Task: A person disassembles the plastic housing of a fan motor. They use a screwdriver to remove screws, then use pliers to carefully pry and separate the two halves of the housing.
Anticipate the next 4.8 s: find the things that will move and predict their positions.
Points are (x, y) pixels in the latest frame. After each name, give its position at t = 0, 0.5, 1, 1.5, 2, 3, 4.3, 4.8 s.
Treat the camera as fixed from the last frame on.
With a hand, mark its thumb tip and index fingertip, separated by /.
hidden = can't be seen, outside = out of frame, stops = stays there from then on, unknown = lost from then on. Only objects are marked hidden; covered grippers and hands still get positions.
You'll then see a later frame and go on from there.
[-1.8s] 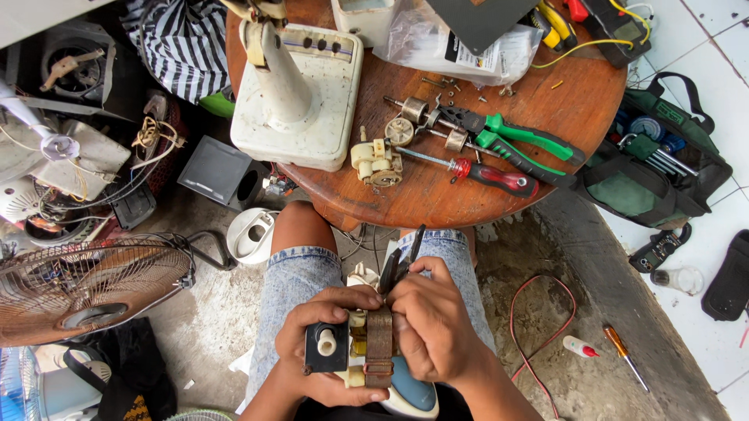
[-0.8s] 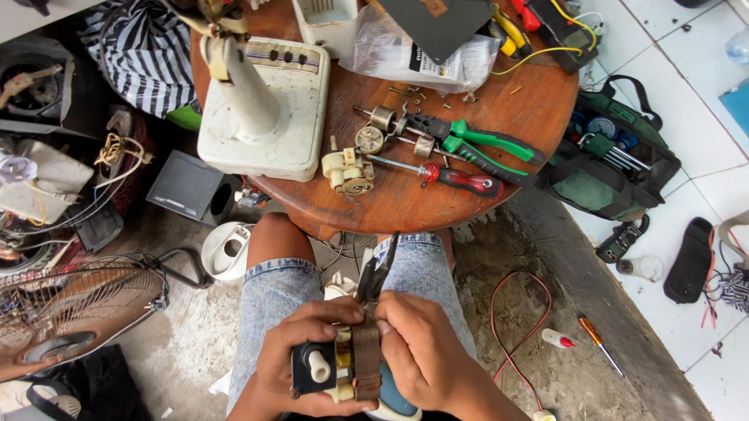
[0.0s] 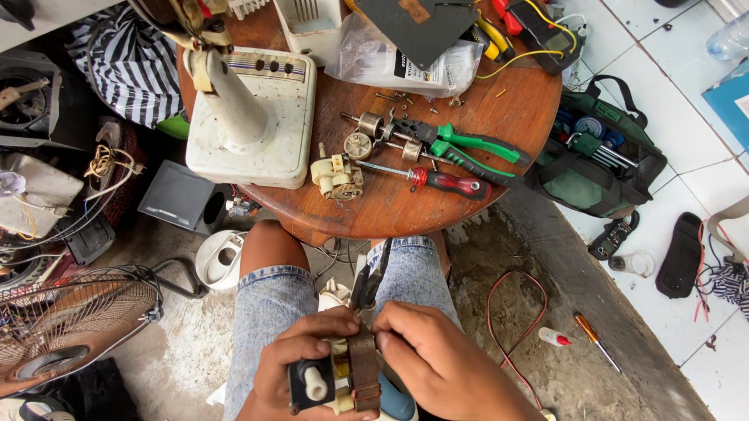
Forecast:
small motor with yellow coil: (342, 373) (315, 367) (317, 363) (319, 357) (329, 354) (307, 353) (284, 327) (287, 328)
red and black screwdriver: (431, 178) (431, 178) (431, 178) (431, 178) (431, 178) (431, 178) (414, 341) (426, 339)
white and blue plastic housing: (396, 401) (396, 401) (396, 401) (396, 401) (396, 401) (376, 393) (351, 385) (352, 388)
left hand: (364, 418)/(324, 351) outside/(290, 330) (334, 420)/(296, 322) (336, 411)/(295, 319) (347, 404)/(307, 321) (320, 405)/(284, 311) (255, 363)/(269, 274) (271, 365)/(276, 276)
right hand: (376, 334)/(386, 349) (362, 339)/(362, 333) (360, 333)/(365, 338) (364, 336)/(362, 316) (373, 331)/(369, 321) (389, 284)/(391, 295) (441, 366)/(445, 331) (455, 340)/(472, 327)

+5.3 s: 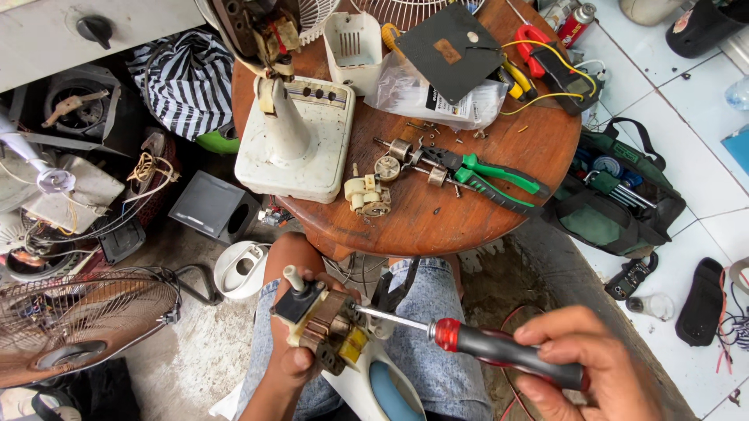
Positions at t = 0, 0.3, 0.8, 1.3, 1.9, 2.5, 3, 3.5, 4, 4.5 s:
small motor with yellow coil: (320, 324) (319, 321) (321, 320) (322, 315) (348, 305) (353, 310) (365, 341) (399, 330) (447, 342) (477, 380)
red and black screwdriver: (462, 337) (460, 334) (461, 332) (463, 321) (444, 214) stops
white and blue plastic housing: (377, 384) (378, 382) (379, 381) (380, 379) (374, 382) (365, 385) (351, 383) (358, 406) outside outside
left hand: (307, 355)/(309, 279) (304, 352)/(308, 274) (307, 351)/(312, 273) (303, 348)/(311, 267) (340, 369)/(323, 266) (346, 320)/(339, 267) (375, 407)/(346, 280) (387, 360)/(386, 300) (442, 345)/(418, 289) (466, 387)/(436, 315)
right hand: (525, 379)/(548, 352) (521, 369)/(540, 329) (525, 365)/(545, 328) (523, 361)/(519, 327) (469, 237)/(471, 229) (352, 368)/(365, 287) (376, 397)/(391, 317) (400, 384)/(417, 289) outside/(456, 284) outside/(506, 307)

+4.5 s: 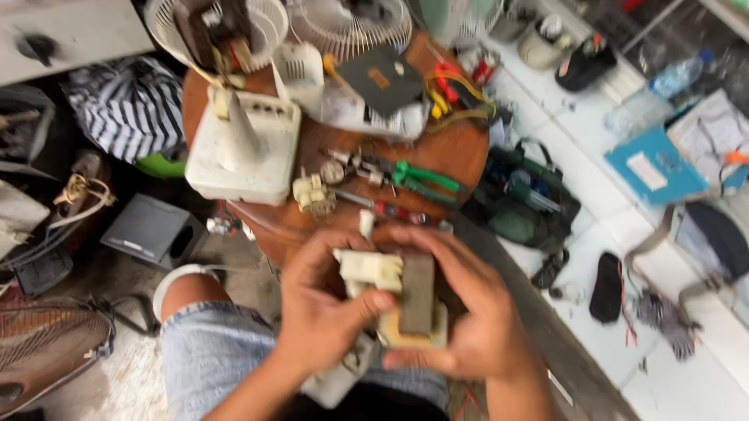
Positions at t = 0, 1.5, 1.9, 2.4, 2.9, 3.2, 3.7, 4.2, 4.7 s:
small motor with yellow coil: (398, 292) hidden (423, 298) (411, 299) (417, 294) (416, 297) (429, 283) (420, 303) (413, 307)
white and blue plastic housing: (339, 374) hidden hidden hidden (364, 280) stops

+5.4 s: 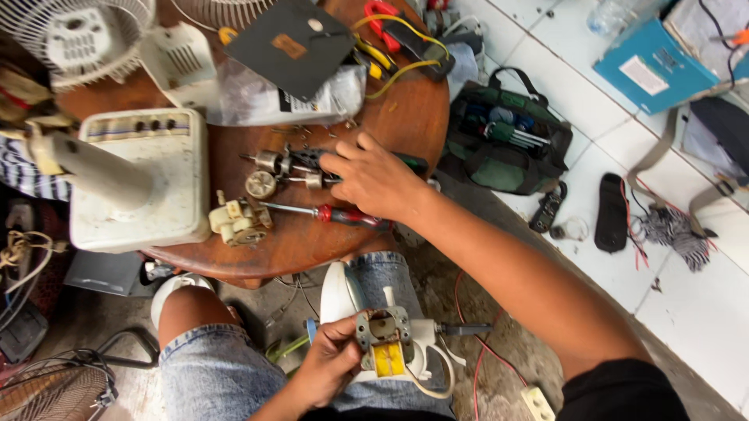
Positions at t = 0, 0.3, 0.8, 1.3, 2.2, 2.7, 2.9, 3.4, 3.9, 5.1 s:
small motor with yellow coil: (385, 340) (388, 346) (396, 350) (392, 357) (384, 363) (387, 364) (388, 364) (390, 359) (388, 359) (385, 364)
left hand: (358, 353)/(383, 317) (363, 359)/(381, 318) (374, 356)/(388, 320) (378, 360)/(395, 323) (387, 369)/(398, 329) (385, 371)/(396, 324) (386, 376)/(394, 325) (388, 373)/(396, 327) (393, 404)/(397, 323) (393, 394)/(393, 349)
right hand: (336, 185)/(360, 202) (333, 180)/(355, 201) (375, 308)/(363, 306) (375, 339)/(368, 336) (373, 348)/(392, 345) (378, 350)/(388, 351) (362, 354)/(391, 350) (388, 352)/(392, 345) (375, 360)/(387, 337) (366, 347)/(380, 334)

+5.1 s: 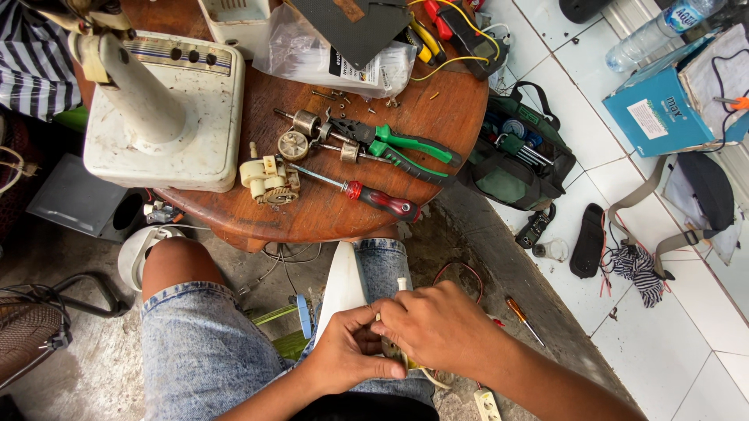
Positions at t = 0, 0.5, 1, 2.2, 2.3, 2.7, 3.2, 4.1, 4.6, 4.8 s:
small motor with yellow coil: (396, 345) (404, 333) (405, 333) (411, 344) (408, 342) (403, 329) (402, 332) (398, 330) stops
red and black screwdriver: (362, 193) (358, 191) (548, 285) (452, 293) (452, 300) (434, 347) (422, 343) (418, 340) (416, 339) (426, 347)
left hand: (403, 374)/(404, 331) (395, 368)/(406, 313) (396, 373)/(403, 310) (406, 386)/(411, 319) (406, 386)/(412, 321) (402, 370)/(409, 315) (401, 376)/(405, 317) stops
right hand: (377, 325)/(392, 315) (394, 220)/(390, 193) (622, 307)/(627, 249) (483, 289)/(520, 225) (492, 304)/(522, 235) (420, 383)/(457, 347) (426, 385)/(424, 330) (457, 395)/(403, 325) outside/(396, 362) outside/(382, 366)

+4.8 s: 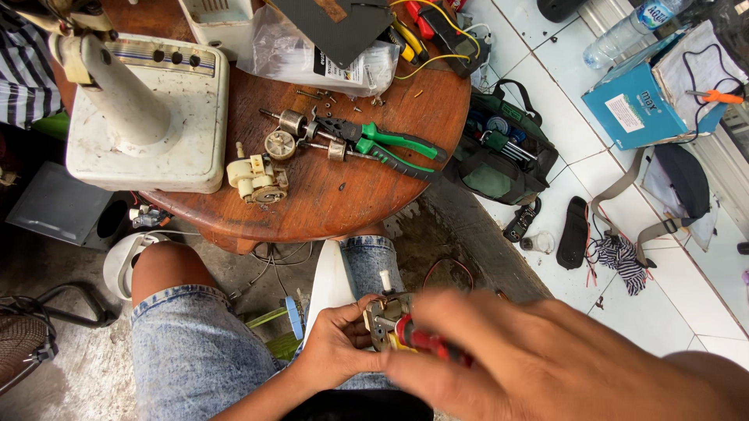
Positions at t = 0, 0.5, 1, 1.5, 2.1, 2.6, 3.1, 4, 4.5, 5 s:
small motor with yellow coil: (387, 322) (389, 318) (386, 319) (381, 320) (382, 316) (384, 315) (386, 318) (391, 337) (390, 331) (385, 329)
red and black screwdriver: (417, 336) (409, 327) (420, 327) (409, 337) (409, 325) (409, 317) (404, 321) (397, 190) (364, 170) (367, 168)
left hand: (392, 362)/(394, 310) (393, 365)/(394, 307) (392, 365)/(388, 309) (388, 358)/(387, 302) (389, 360)/(390, 305) (393, 363)/(393, 308) (389, 361)/(387, 304) (383, 381)/(382, 307) (382, 373)/(379, 303) (394, 372)/(380, 300)
right hand: (446, 420)/(375, 355) (427, 398)/(390, 332) (403, 381)/(386, 313) (434, 415)/(372, 362) (427, 385)/(374, 328) (433, 384)/(391, 321) (444, 379)/(407, 330) (428, 203)/(433, 193) (393, 185)/(392, 178) (358, 367)/(391, 285)

